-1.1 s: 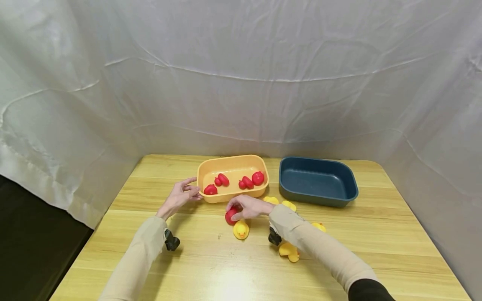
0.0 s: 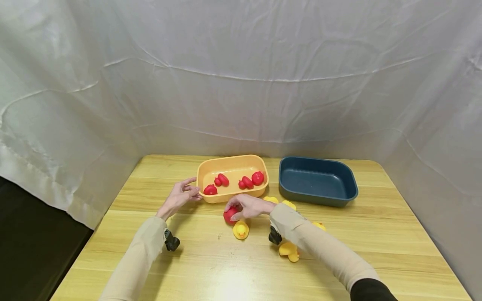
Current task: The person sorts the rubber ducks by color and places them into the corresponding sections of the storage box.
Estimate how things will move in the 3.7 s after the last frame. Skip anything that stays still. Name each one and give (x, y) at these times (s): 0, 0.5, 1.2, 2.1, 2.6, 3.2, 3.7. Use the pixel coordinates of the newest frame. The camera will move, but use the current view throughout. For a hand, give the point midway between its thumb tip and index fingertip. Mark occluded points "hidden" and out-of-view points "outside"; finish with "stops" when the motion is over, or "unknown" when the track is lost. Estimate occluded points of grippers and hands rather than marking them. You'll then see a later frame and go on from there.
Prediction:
red rubber duck: (230, 216) (227, 209) (228, 191) (229, 183) (231, 189) stops
right hand: (230, 216) (227, 209) (228, 191) (228, 182) (230, 181) (234, 181) (250, 183)

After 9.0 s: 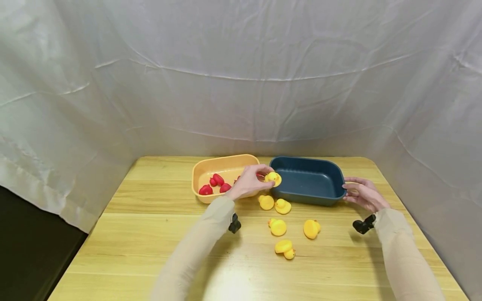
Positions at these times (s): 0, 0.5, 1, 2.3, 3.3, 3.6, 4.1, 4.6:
yellow rubber duck: (273, 179) (280, 177) (284, 178) (282, 187) stops
left hand: (276, 179) (283, 178) (287, 178) (285, 194) (289, 237) (290, 243) (290, 248) (290, 248)

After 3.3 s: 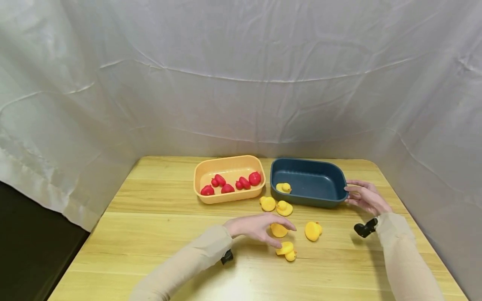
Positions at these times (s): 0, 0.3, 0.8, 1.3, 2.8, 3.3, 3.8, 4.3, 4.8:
yellow rubber duck: (286, 250) (286, 250) (286, 250) (288, 248) (295, 222) (293, 205) (291, 195) (293, 185) (296, 181)
left hand: (290, 238) (291, 245) (292, 249) (291, 250) (296, 221) (293, 206) (291, 197) (296, 187) (299, 183)

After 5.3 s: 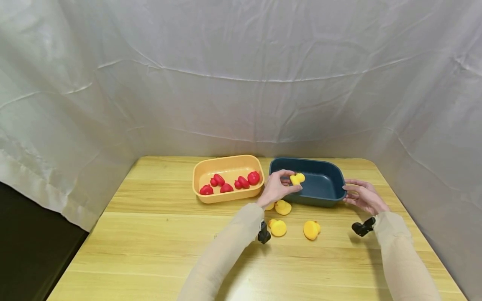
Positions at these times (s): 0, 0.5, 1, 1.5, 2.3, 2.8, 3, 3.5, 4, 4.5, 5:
yellow rubber duck: (297, 179) (316, 181) stops
yellow rubber duck: (278, 227) (278, 227) (278, 227) (278, 227) (278, 227) (279, 227) (279, 227) (279, 227) (280, 222) (280, 213) (282, 200)
left hand: (299, 181) (299, 180) (297, 190) (287, 204) (283, 223) (283, 227) (283, 228) (283, 227) (284, 222) (284, 214) (285, 202)

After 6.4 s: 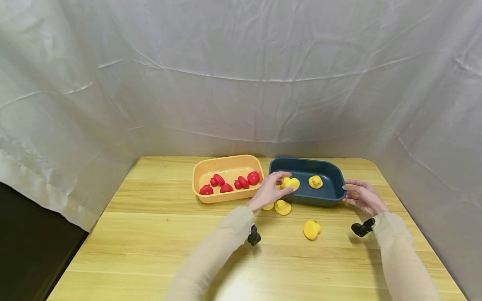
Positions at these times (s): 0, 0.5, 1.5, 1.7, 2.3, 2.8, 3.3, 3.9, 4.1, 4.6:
yellow rubber duck: (291, 184) (293, 181) (307, 192) stops
left hand: (294, 182) (294, 180) (298, 181) (300, 184) (313, 210) (320, 225) (321, 230) stops

